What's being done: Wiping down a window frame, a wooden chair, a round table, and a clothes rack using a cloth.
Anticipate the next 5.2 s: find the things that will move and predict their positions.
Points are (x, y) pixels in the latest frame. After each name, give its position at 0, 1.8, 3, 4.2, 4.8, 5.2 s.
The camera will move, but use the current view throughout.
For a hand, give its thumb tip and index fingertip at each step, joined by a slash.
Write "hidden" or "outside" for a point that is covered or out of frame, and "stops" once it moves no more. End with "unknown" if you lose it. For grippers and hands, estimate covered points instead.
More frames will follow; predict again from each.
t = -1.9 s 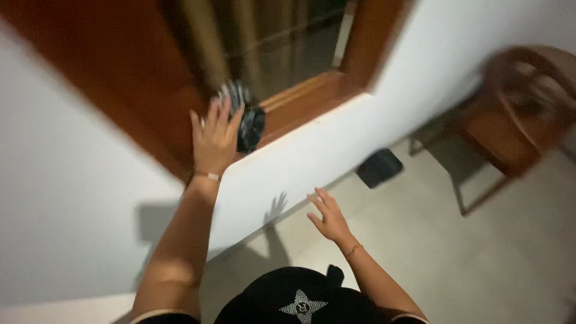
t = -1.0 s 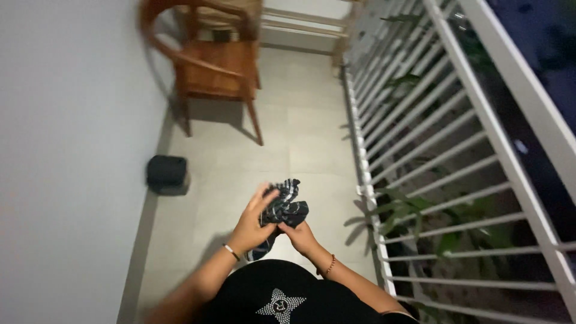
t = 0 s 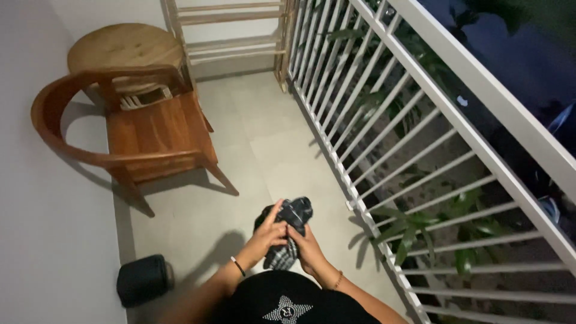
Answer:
black and white checked cloth: (285, 229) (226, 83) (143, 145) (142, 135) (137, 133) (104, 128)
left hand: (284, 227)/(281, 200) (162, 146)/(134, 139) (127, 152)/(106, 163) (122, 151)/(89, 163) (128, 149)/(95, 162) (119, 149)/(90, 159)
right hand: (291, 228)/(288, 220) (223, 82)/(227, 83) (172, 159)/(153, 161) (151, 148)/(137, 152) (150, 147)/(136, 150) (114, 149)/(95, 144)

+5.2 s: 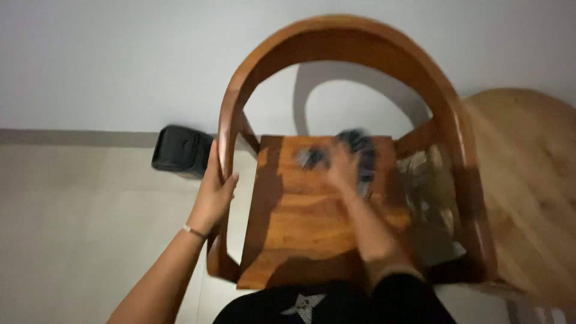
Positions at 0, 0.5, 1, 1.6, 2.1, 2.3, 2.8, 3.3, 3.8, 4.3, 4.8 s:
black and white checked cloth: (348, 157) (340, 183) (322, 204) (266, 170) (263, 69) (319, 47) (416, 104) (321, 219) (297, 167) (312, 193) (385, 208)
left hand: (235, 176)/(214, 141) (225, 173)/(204, 144) (227, 175)/(203, 142) (237, 184)/(218, 154) (235, 189)/(219, 159) (235, 188)/(219, 158) (223, 182)/(207, 155) (241, 208)/(213, 172) (232, 205)/(215, 171) (231, 203)/(212, 169) (237, 206)/(218, 171)
right hand: (312, 169)/(324, 148) (313, 201)/(317, 184) (301, 227)/(302, 208) (279, 188)/(274, 166) (244, 97)/(238, 77) (297, 67)/(300, 38) (414, 116)/(431, 94) (291, 245)/(294, 216) (278, 186)/(277, 168) (290, 213)/(293, 191) (352, 212)/(369, 198)

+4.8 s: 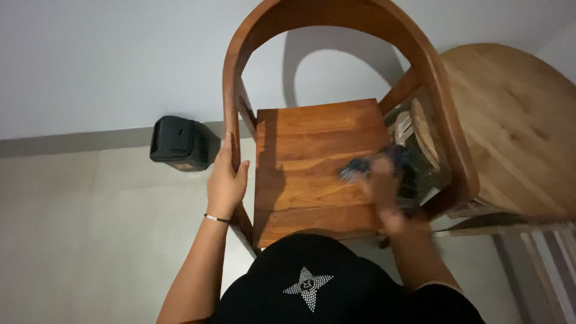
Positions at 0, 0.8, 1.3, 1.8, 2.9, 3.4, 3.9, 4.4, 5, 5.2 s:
black and white checked cloth: (383, 168) (374, 174) (421, 78) (372, 19) (305, 166) (351, 137) (354, 128) (325, 142) (340, 179) (384, 166)
left hand: (247, 162)/(228, 130) (246, 167)/(223, 135) (247, 170)/(222, 136) (250, 169)/(229, 136) (257, 168)/(227, 146) (256, 162)/(231, 134) (255, 163)/(238, 133) (256, 165)/(244, 142) (253, 165)/(244, 147) (255, 166)/(245, 150)
right hand: (352, 175)/(366, 160) (372, 178)/(378, 169) (420, 89)/(438, 62) (346, 13)/outside (284, 175)/(281, 163) (320, 145)/(337, 124) (321, 127)/(333, 112) (296, 149)/(303, 132) (313, 189)/(317, 171) (345, 167)/(354, 152)

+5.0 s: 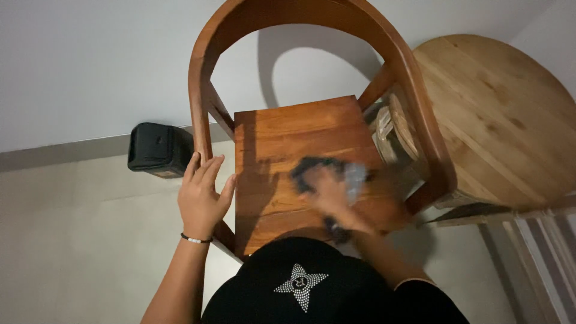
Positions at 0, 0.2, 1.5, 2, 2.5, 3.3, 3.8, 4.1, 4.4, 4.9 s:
black and white checked cloth: (329, 184) (374, 170) (341, 154) (335, 117) (245, 168) (272, 185) (304, 190) (229, 123) (221, 94) (319, 23)
left hand: (234, 176)/(223, 158) (235, 177)/(224, 161) (230, 172)/(215, 149) (216, 169)/(209, 147) (203, 165)/(182, 131) (210, 165)/(190, 132) (211, 163)/(179, 142) (211, 164)/(185, 148) (216, 170)/(195, 159) (213, 174)/(192, 157)
right hand: (302, 195)/(307, 177) (335, 172)/(344, 156) (306, 158)/(317, 142) (305, 124)/(316, 105) (238, 190)/(227, 172) (258, 214)/(259, 192) (289, 204)/(286, 195) (217, 135)/(211, 120) (187, 102)/(195, 96) outside

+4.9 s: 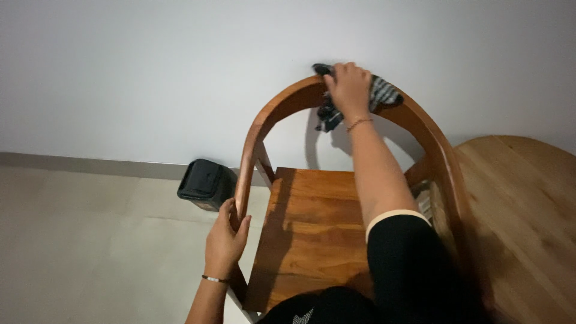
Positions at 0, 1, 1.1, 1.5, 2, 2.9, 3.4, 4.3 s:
black and white checked cloth: (354, 95) (432, 191) (430, 184) (405, 120) (334, 98) (286, 243) (347, 206) (321, 230)
left hand: (248, 220)/(232, 202) (243, 220)/(226, 194) (243, 223)/(227, 195) (248, 222)/(232, 196) (249, 221)/(235, 197) (260, 222)/(221, 193) (258, 218)/(231, 188) (315, 244)/(305, 211)
right hand: (327, 76)/(336, 72) (434, 182)/(456, 158) (434, 175)/(455, 152) (398, 110)/(407, 89) (310, 99)/(306, 75) (285, 214)/(270, 209) (314, 216)/(319, 197) (325, 217)/(321, 200)

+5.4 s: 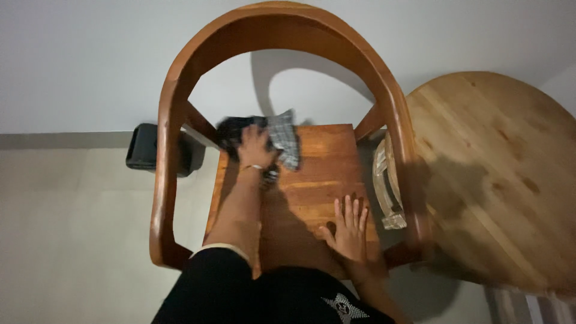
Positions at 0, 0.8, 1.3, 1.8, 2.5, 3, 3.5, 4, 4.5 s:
black and white checked cloth: (261, 142) (311, 212) (306, 178) (324, 145) (346, 181) (326, 195) (241, 163) (184, 111) (311, 46)
left hand: (277, 152)/(270, 132) (269, 195)/(254, 160) (187, 192)/(163, 166) (184, 194)/(164, 168) (178, 189)/(158, 167) (179, 189)/(159, 167) (185, 193)/(168, 170) (179, 196)/(165, 177) (179, 198)/(169, 178)
right hand: (319, 227)/(336, 200) (277, 228)/(278, 197) (268, 193)/(279, 169) (288, 144)/(304, 130) (306, 186)/(314, 166) (299, 201)/(299, 186) (236, 168)/(238, 152) (165, 127)/(169, 123) (278, 34)/(293, 9)

